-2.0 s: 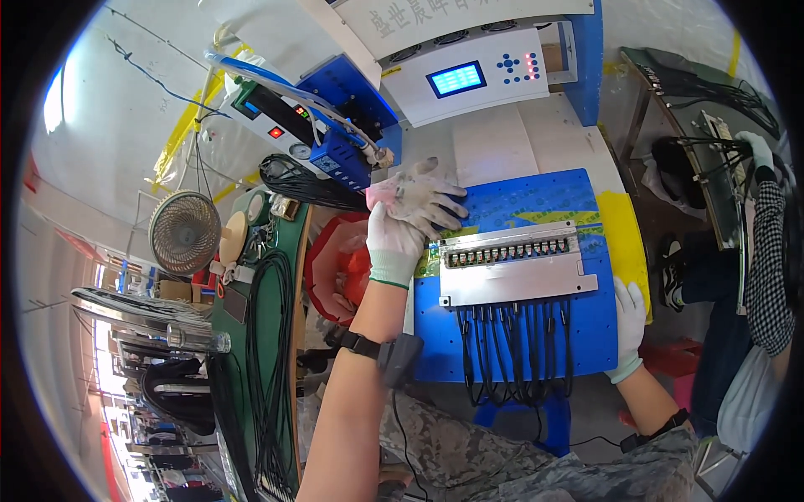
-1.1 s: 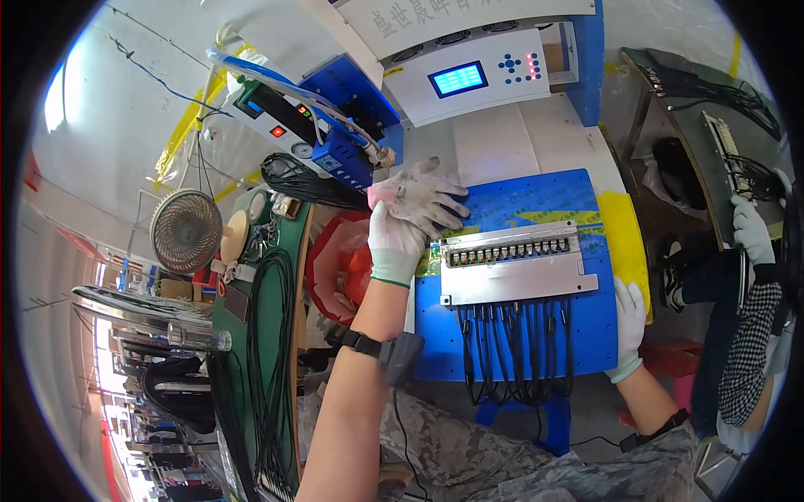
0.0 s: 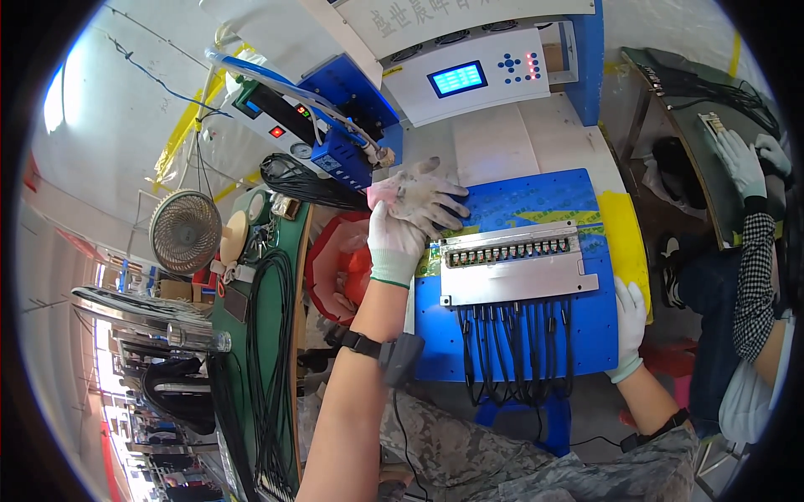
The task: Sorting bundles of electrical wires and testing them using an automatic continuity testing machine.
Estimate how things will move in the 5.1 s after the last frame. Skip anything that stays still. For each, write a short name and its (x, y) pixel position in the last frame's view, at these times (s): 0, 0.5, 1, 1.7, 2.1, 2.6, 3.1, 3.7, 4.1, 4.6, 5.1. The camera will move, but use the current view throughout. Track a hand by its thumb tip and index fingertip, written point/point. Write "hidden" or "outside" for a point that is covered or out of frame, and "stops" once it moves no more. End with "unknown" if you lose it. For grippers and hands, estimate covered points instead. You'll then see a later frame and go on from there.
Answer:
dirty work glove with pink cuff: (417, 197) (417, 197) hidden hidden hidden (415, 196) (363, 224) (373, 406) (376, 403) (357, 373) (286, 253)
right hand: (595, 309)/(600, 286) (595, 310)/(600, 286) (595, 310)/(600, 286) (598, 308)/(602, 285) (597, 309)/(602, 286) (596, 310)/(601, 283) (589, 312)/(596, 282) (627, 311)/(624, 269) (608, 348)/(615, 326) (409, 401)/(403, 352) (292, 251)/(290, 232)

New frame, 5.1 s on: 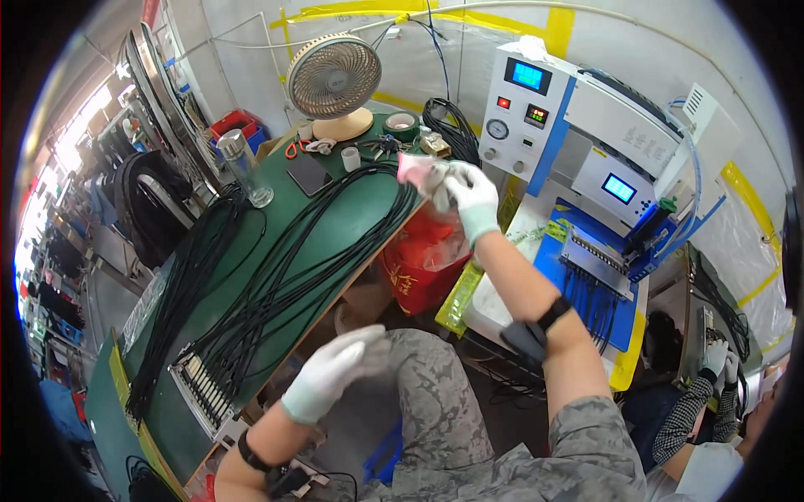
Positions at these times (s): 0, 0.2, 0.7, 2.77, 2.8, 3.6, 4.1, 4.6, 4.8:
dirty work glove with pink cuff: (431, 178) (426, 167) (426, 167) (426, 167) (426, 167) (426, 167) (435, 165) (598, 275) (602, 249)
left hand: (360, 344)/(377, 328) (281, 401)/(298, 385) (170, 415)/(159, 406) (176, 398)/(168, 392) (176, 397)/(168, 392) (184, 403)/(173, 393) (184, 413)/(174, 407) (178, 409)/(168, 403) (177, 408)/(167, 402)
right hand: (447, 182)/(453, 168) (445, 165)/(466, 149) (391, 328)/(392, 303) (591, 378)/(619, 353) (590, 377)/(619, 353) (494, 233)/(505, 218) (436, 170)/(446, 166) (601, 257)/(596, 253) (609, 240)/(606, 233)

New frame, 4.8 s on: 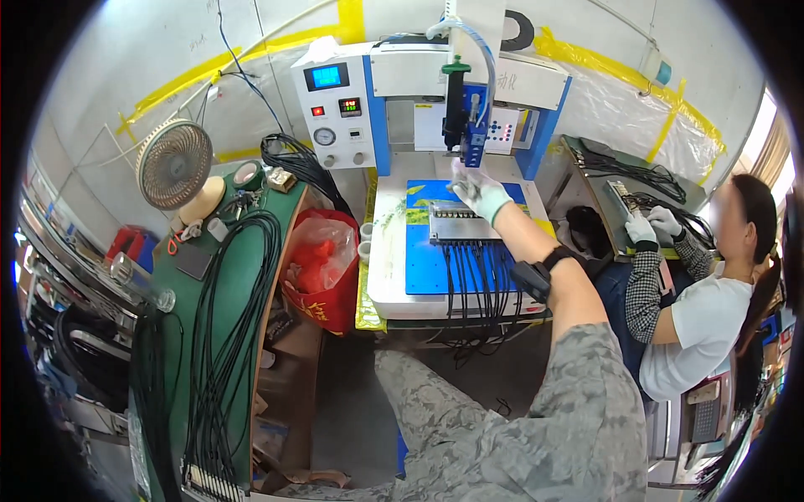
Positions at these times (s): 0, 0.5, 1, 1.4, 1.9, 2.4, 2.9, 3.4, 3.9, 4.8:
dirty work glove with pink cuff: (465, 184) (450, 221) (533, 193) (503, 220) (479, 264) (493, 310) (397, 304) (376, 205) (400, 182) (399, 183)
left hand: outside (166, 466)/(149, 452) (344, 432)/(325, 413) (298, 499)/outside outside (264, 483)/(235, 462) (369, 297)/(396, 288) (357, 194)/(373, 192) (386, 178)/(392, 165) (381, 183)/(386, 171)
right hand: (468, 173)/(462, 169) (459, 214)/(462, 218) (542, 203)/(533, 192) (519, 217)/(500, 204) (492, 260)/(468, 245) (498, 297)/(480, 305) (548, 290)/(555, 270) (503, 288)/(504, 269) (539, 275)/(522, 262) (537, 273)/(518, 265)

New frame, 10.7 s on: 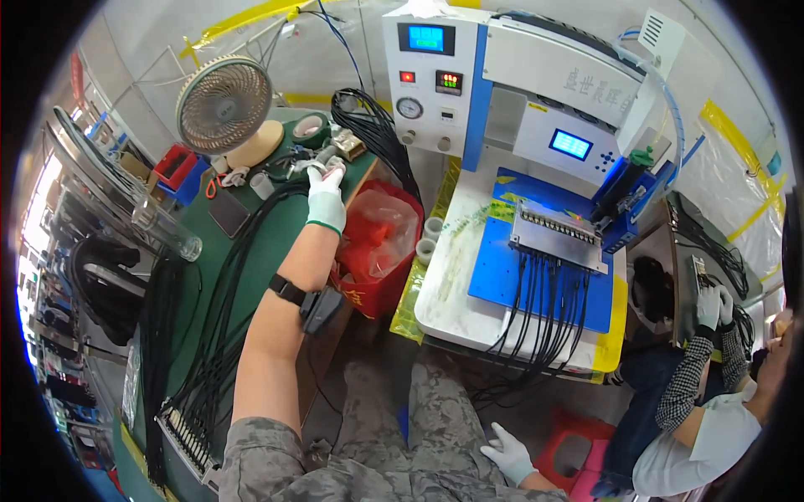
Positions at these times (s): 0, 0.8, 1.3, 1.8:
left hand: (337, 166)/(328, 157) (419, 401)/(425, 381) (181, 436)/(170, 422) (185, 471)/(174, 465)
right hand: (480, 452)/(496, 425) (492, 452)/(499, 440) (494, 459)/(496, 452) (499, 450)/(499, 444)

